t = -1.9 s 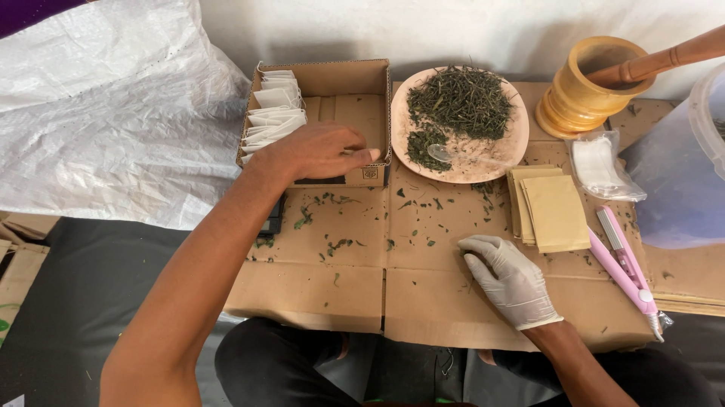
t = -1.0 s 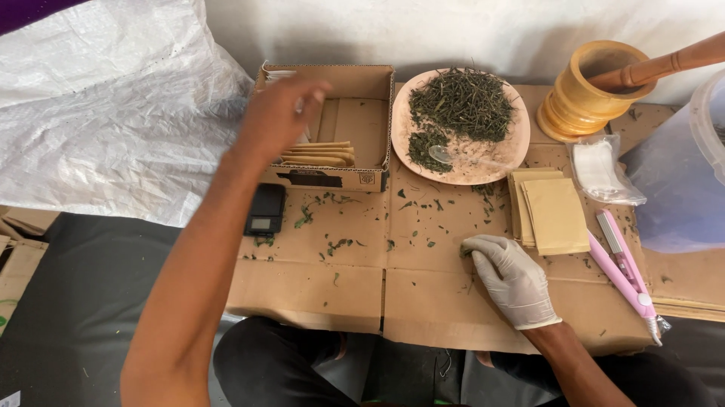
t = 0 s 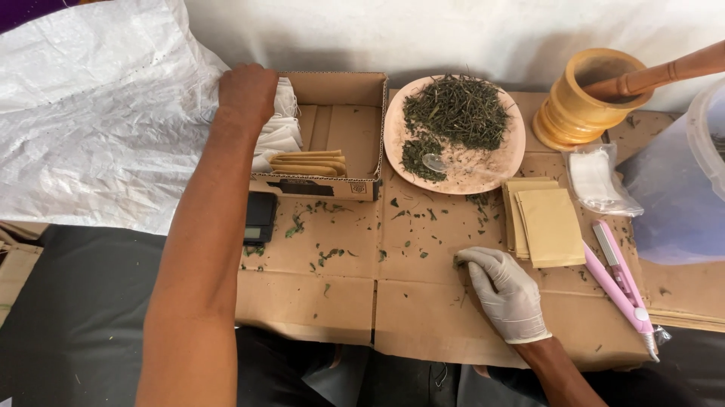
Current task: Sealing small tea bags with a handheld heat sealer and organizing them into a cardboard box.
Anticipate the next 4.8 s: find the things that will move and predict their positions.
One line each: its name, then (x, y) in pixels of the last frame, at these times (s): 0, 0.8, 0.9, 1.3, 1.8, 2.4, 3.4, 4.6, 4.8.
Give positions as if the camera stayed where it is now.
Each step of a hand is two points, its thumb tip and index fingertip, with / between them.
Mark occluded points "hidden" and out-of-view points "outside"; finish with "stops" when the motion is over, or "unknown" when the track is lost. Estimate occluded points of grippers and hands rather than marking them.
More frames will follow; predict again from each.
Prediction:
white tea bag: hidden (384, 143) (408, 186) (443, 232) (437, 237) (413, 236) (436, 267) (451, 277) (451, 279)
pink handheld heat sealer: (620, 283) (620, 283) (620, 283) (620, 283) (620, 283) (614, 265) (505, 281) (476, 286) (474, 287)
left hand: (255, 100)/(259, 95) (363, 123)/(380, 122) (384, 169)/(408, 163) (433, 232)/(440, 204) (424, 240)/(427, 234) (389, 237)/(401, 225) (407, 268)/(424, 249) (422, 273)/(441, 262) (423, 274)/(441, 263)
right hand: (471, 268)/(461, 256) (486, 264)/(488, 238) (447, 270)/(479, 220) (449, 228)/(452, 219) (499, 233)/(505, 211) (593, 278)/(619, 253) (512, 318)/(512, 263) (480, 309)/(476, 271) (477, 309)/(472, 272)

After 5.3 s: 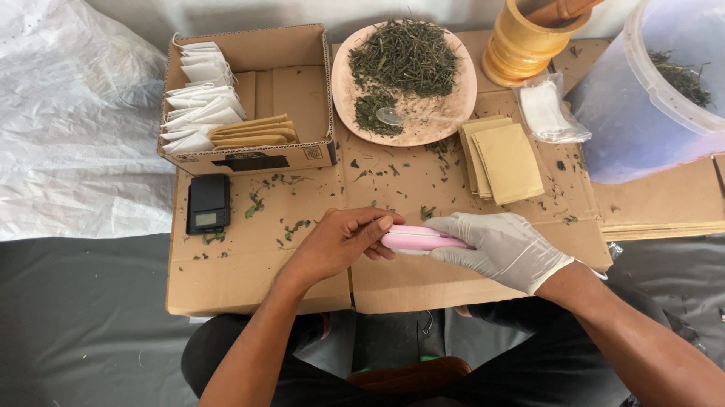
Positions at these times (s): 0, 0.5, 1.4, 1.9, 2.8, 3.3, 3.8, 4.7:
white tea bag: (410, 250) (400, 225) (389, 208) (389, 207) (391, 210) (390, 207) stops
pink handheld heat sealer: (432, 240) (428, 215) (418, 201) (417, 198) (417, 197) stops
left hand: (386, 219)/(404, 218) (355, 190)/(361, 175) (404, 206)/(398, 204) (403, 205)/(402, 198) (393, 208)/(396, 196) (391, 202)/(395, 198) (398, 200)/(396, 206) (403, 205)/(398, 197)
right hand: (439, 259)/(427, 227) (431, 223)/(424, 205) (415, 219)/(413, 197) (413, 217)/(410, 195) (420, 219)/(418, 192) (419, 212)/(417, 191) stops

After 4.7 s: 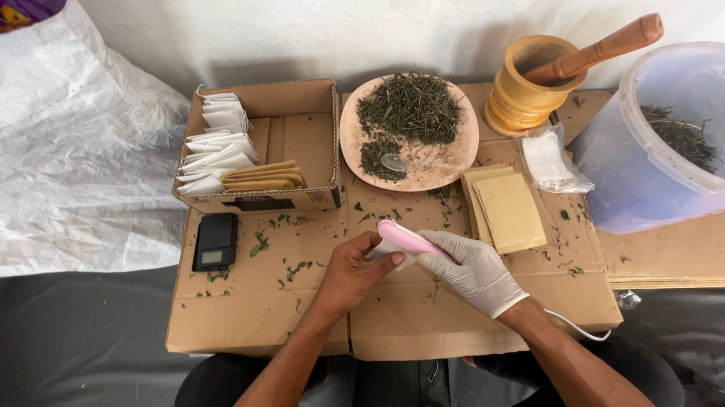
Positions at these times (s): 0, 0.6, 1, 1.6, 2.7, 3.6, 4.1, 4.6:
pink handheld heat sealer: (419, 244) (416, 243) (413, 244) (420, 244) (420, 237) (418, 241) (409, 251) (410, 263)

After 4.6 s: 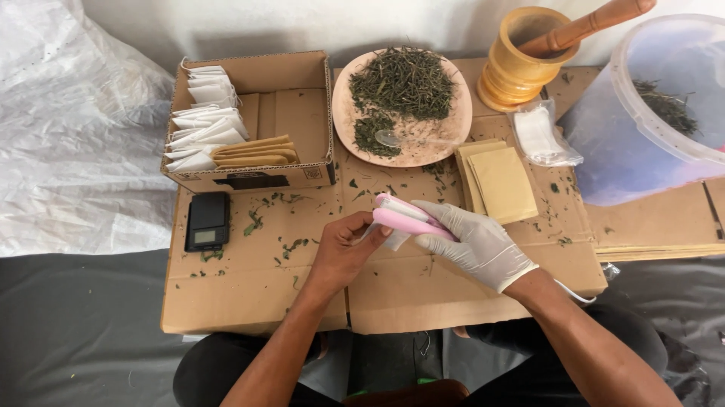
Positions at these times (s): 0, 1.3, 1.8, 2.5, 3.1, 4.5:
white tea bag: (390, 235) (368, 206) (361, 204) (362, 206) (363, 206) (387, 230)
pink handheld heat sealer: (419, 220) (575, 205) (568, 217) stops
brown paper envelope: (503, 185) (503, 185) (503, 185) (506, 175) (509, 172) (384, 212)
left hand: (392, 227)/(393, 224) (363, 219)/(363, 205) (358, 212)/(356, 202) (359, 213)/(358, 203) (361, 212)/(360, 204) (380, 239)/(383, 229)
right hand: (419, 244)/(417, 209) (556, 217)/(575, 191) (537, 230)/(536, 186) (518, 215)/(517, 188) (529, 206)/(523, 200) (421, 206)/(402, 199)

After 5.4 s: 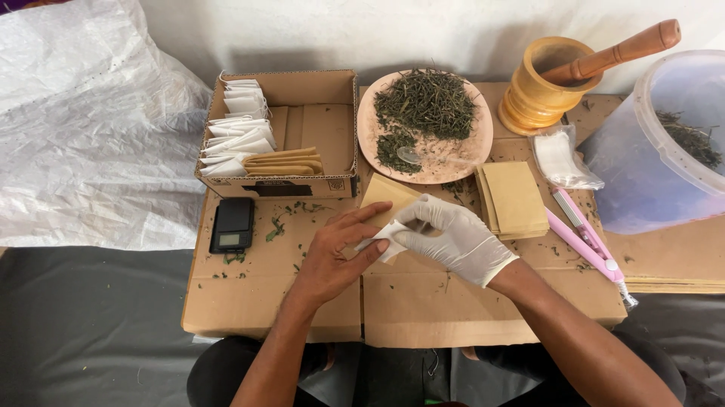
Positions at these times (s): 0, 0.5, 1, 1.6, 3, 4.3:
white tea bag: (390, 240) (409, 217) (430, 206) hidden (441, 270) (452, 212)
brown paper envelope: (387, 206) (374, 211) (378, 206) (410, 198) (415, 242) (404, 233)
left hand: (389, 244)/(395, 238) (360, 230)/(377, 209) (348, 209)/(359, 159) (389, 201)/(376, 193) (416, 265)/(435, 200) (413, 261)/(409, 195)
right hand: (396, 243)/(393, 223) (422, 213)/(415, 199) (443, 196)/(427, 191) (416, 221)/(431, 222) (432, 250)/(433, 236) (460, 211)/(457, 196)

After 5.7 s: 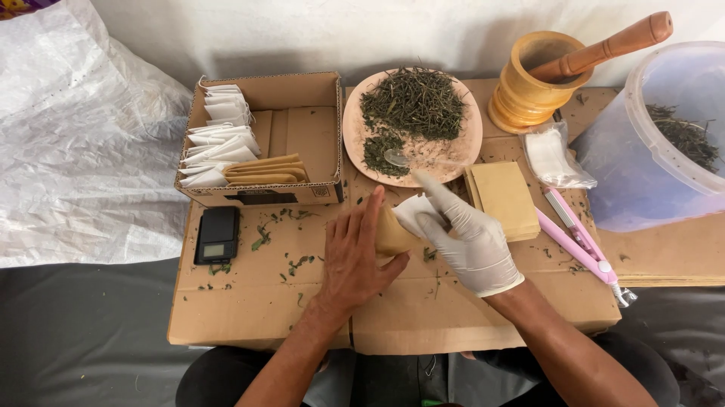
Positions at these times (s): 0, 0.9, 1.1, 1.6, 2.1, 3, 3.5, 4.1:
white tea bag: (416, 215) (409, 224) (406, 226) (399, 230) hidden hidden hidden hidden
brown paper envelope: (391, 233) (389, 233) (387, 233) (381, 233) (379, 235) (375, 231) (376, 227) (398, 245)
left hand: (405, 251)/(380, 189) (402, 248)/(393, 197) (400, 247)/(389, 198) (395, 238)/(387, 206) (394, 237)/(384, 206) (401, 235)/(376, 216) (397, 233)/(379, 214) (398, 258)/(408, 236)
right hand: (421, 220)/(418, 180) (410, 232)/(407, 224) (411, 236)/(403, 227) (406, 241)/(394, 233) (394, 242)/(386, 233) (368, 253)/(380, 251) (370, 246)/(371, 235) (418, 254)/(421, 250)

